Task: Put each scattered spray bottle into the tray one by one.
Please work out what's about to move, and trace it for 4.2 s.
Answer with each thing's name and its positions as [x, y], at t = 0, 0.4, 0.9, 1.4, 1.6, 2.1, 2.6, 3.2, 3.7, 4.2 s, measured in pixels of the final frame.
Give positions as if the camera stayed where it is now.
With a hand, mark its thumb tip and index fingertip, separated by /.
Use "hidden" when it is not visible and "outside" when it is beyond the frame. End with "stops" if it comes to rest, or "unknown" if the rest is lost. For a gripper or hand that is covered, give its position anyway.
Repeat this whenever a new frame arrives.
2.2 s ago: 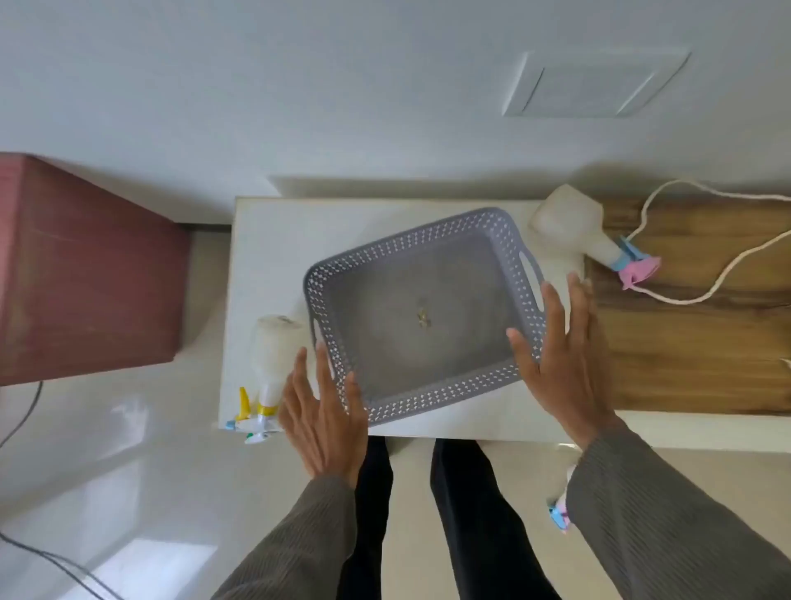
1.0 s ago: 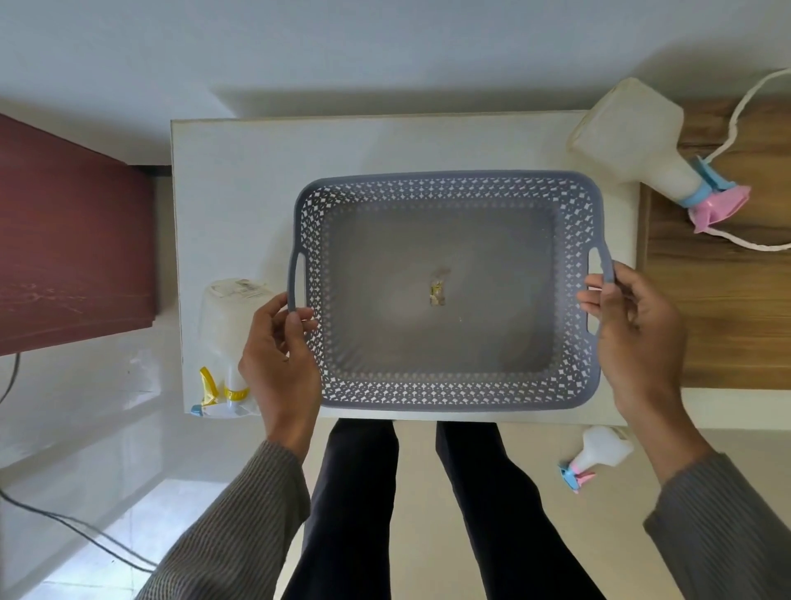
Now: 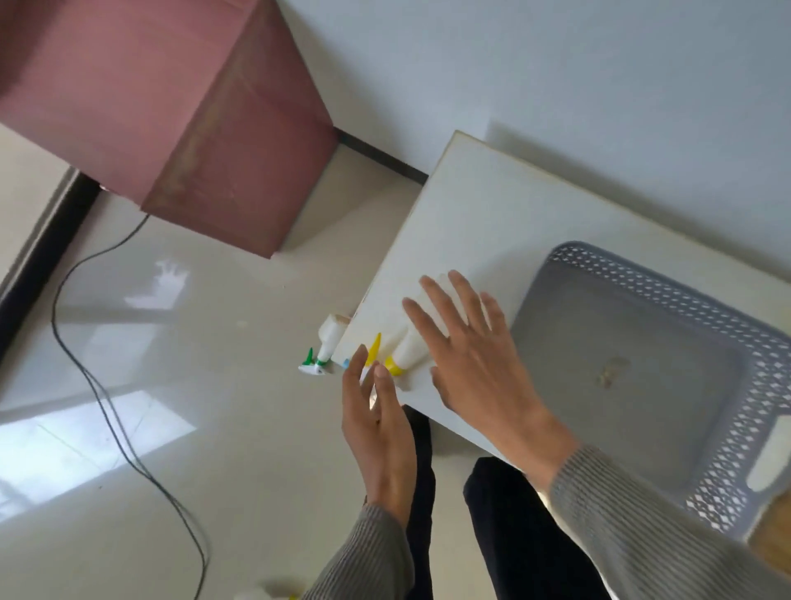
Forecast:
spray bottle with yellow trigger and blue nozzle: [408, 350] [403, 332] [541, 238] [622, 331] [597, 318] [588, 294] stops
left hand: [376, 367]/[365, 343] [337, 357]/[330, 336] [514, 317]/[468, 237] [607, 379]/[595, 298] [588, 364]/[579, 297] [578, 316]/[577, 274] [570, 347]/[562, 299] outside outside outside
right hand: [438, 356]/[412, 291] [438, 323]/[396, 280] [500, 277]/[554, 210] [669, 327]/[691, 309] [623, 327]/[653, 306] [604, 305]/[631, 282] [674, 344]/[708, 329] outside outside outside

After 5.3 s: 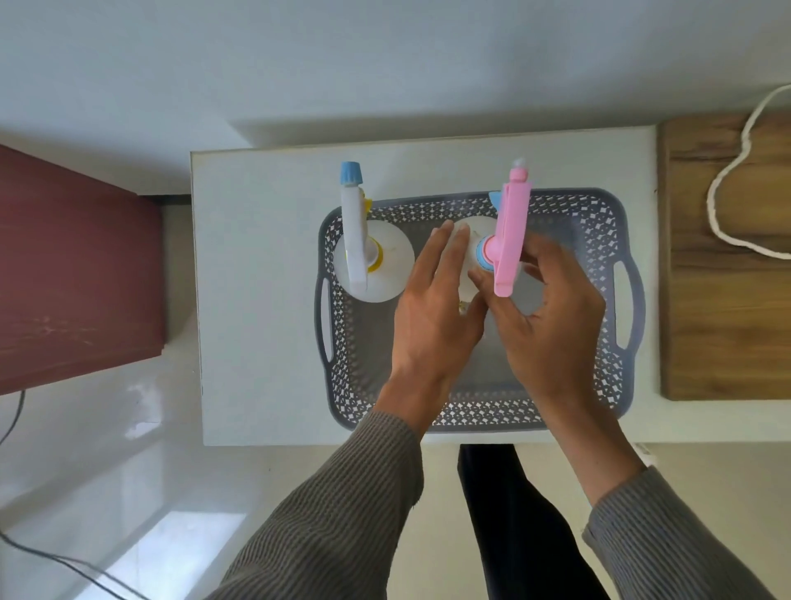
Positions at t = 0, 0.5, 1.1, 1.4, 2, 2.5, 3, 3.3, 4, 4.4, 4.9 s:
spray bottle with white head and yellow collar: outside outside outside outside outside outside outside [649, 275] [574, 248] [566, 253] [558, 257]
left hand: [482, 287]/[460, 226] [469, 291]/[456, 228] [540, 377]/[501, 317] outside outside outside outside [657, 347]/[628, 244] [576, 290]/[566, 222] [565, 289]/[553, 217] [599, 492]/[636, 446]
right hand: [477, 270]/[505, 236] [472, 268]/[497, 234] [588, 336]/[667, 286] outside outside outside outside outside [593, 261]/[639, 228] [575, 270]/[612, 240] [654, 498]/[694, 469]

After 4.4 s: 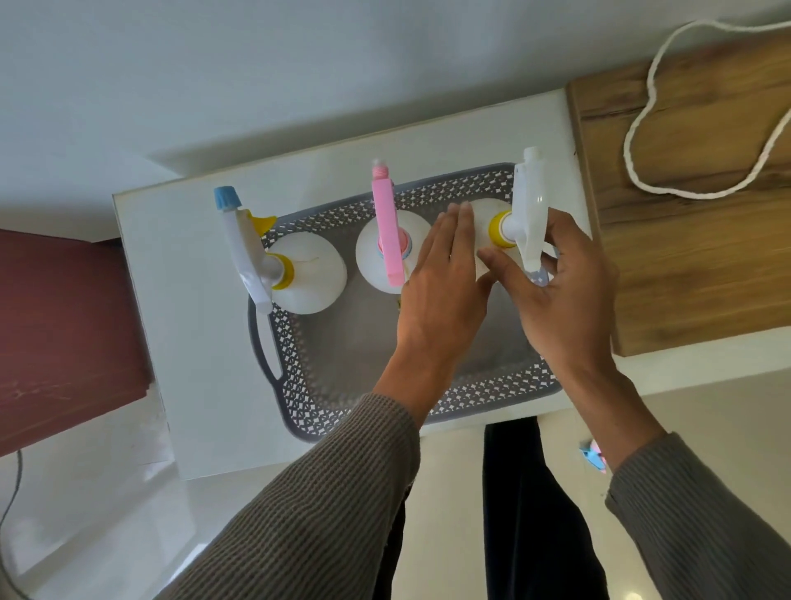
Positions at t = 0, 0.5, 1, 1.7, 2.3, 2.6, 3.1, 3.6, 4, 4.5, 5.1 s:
spray bottle with blue head and pink collar: [596, 454] [596, 454] [596, 454] [596, 454] [630, 445] [688, 489] [628, 550] [361, 408] [320, 381] [328, 379] [333, 377]
left hand: [488, 269]/[462, 199] [548, 462]/[569, 412] [647, 510]/[702, 490] [603, 419]/[645, 444] [626, 470]/[643, 432] [700, 535]/[702, 466] outside/[620, 520] [377, 442]/[337, 393] [327, 408]/[300, 370] [331, 418]/[293, 373] [253, 593]/[223, 569]
right hand: [482, 250]/[517, 213] [598, 459]/[634, 424] [668, 524]/[699, 507] [616, 467]/[637, 463] [675, 497]/[715, 515] [753, 519]/[764, 503] outside/[723, 567] [366, 450]/[367, 409] [309, 416]/[310, 377] [316, 420]/[318, 376] [312, 576]/[314, 520]

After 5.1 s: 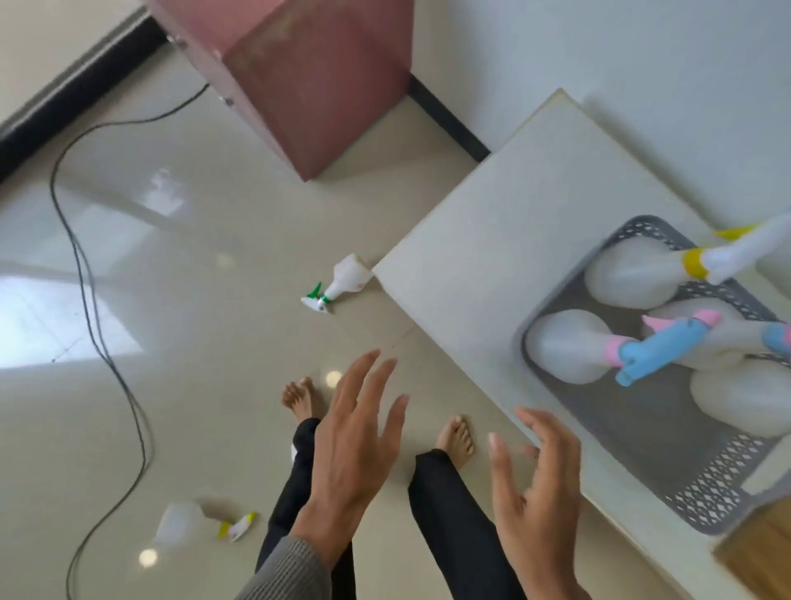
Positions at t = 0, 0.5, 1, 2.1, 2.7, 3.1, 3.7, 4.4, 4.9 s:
spray bottle with green collar and trigger: [345, 278] [345, 278] [345, 278] [255, 304] [515, 482] [720, 485] [657, 404] [647, 406] [647, 406]
left hand: [401, 396]/[392, 358] [257, 361]/[254, 335] [268, 318]/[266, 306] [235, 324]/[238, 280] [500, 531]/[527, 445] [724, 531]/[737, 459] [649, 435]/[663, 396] [618, 475]/[627, 426] [379, 441]/[380, 400]
right hand: [496, 439]/[515, 409] [271, 382]/[303, 328] [314, 317]/[307, 282] [229, 312]/[259, 272] [530, 503]/[563, 484] [768, 534]/outside [687, 432]/[721, 414] [642, 469]/[687, 467] [381, 454]/[421, 413]

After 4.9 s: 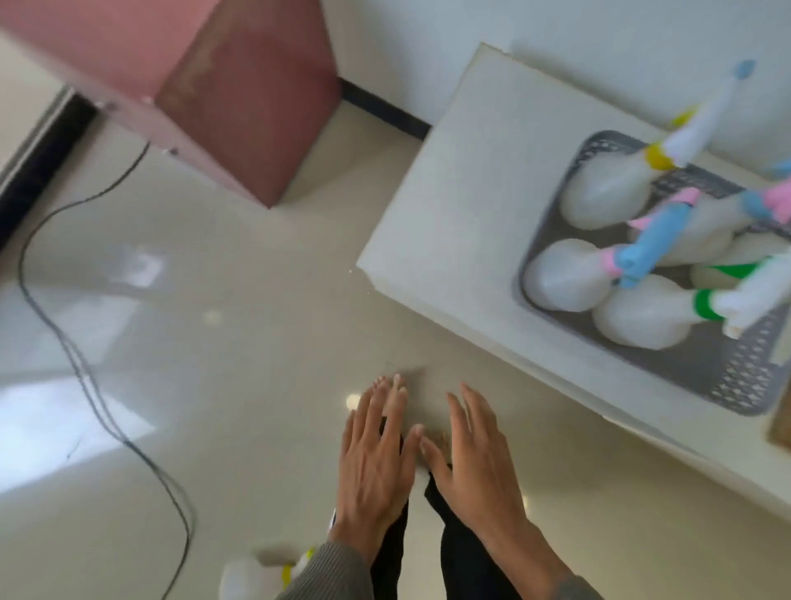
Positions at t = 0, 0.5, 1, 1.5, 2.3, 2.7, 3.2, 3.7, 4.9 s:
spray bottle with yellow collar and yellow nozzle: [257, 579] [257, 579] [257, 579] [257, 579] [321, 547] [476, 551] outside outside [732, 358]
left hand: [413, 423]/[403, 385] [290, 586]/[280, 559] outside outside/[237, 558] [321, 572]/[312, 534] [479, 572]/[466, 504] outside outside [478, 347]/[487, 318]
right hand: [419, 434]/[446, 385] [340, 547]/[329, 477] outside/[261, 577] outside/[270, 560] [341, 538]/[364, 504] [505, 557]/[510, 526] outside outside [648, 420]/[735, 404]

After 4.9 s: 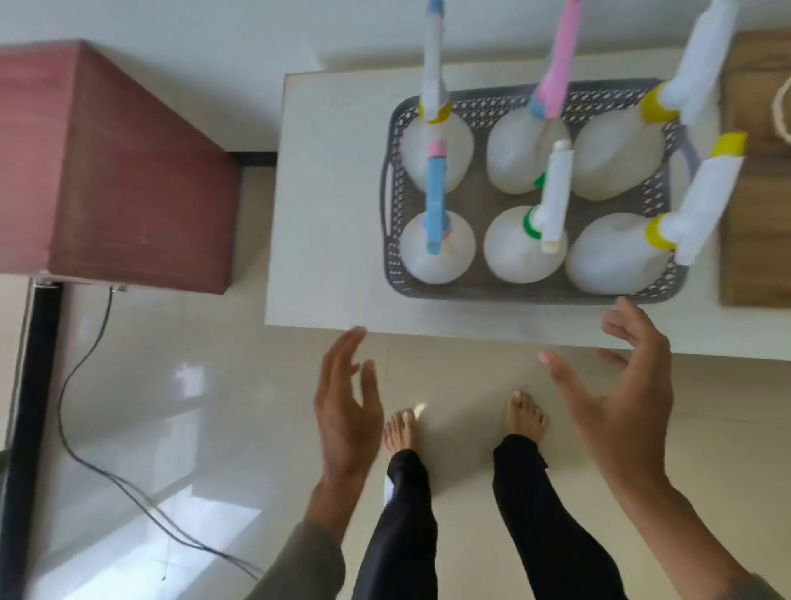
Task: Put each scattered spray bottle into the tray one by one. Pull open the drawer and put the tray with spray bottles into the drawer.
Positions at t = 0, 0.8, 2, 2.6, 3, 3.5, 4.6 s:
white drawer: hidden [412, 334] [457, 376] [462, 440] [461, 471] [459, 479] [467, 441]
left hand: [366, 360]/[361, 329] [279, 362]/[286, 316] [428, 445]/[417, 388] [435, 564]/[415, 486] outside/[414, 544] outside/[413, 560] [383, 167]/[393, 174]
right hand: [546, 357]/[617, 305] [473, 393]/[515, 351] [473, 444]/[514, 397] [463, 563]/[511, 506] outside/[511, 566] outside/[503, 587] [693, 165]/[679, 172]

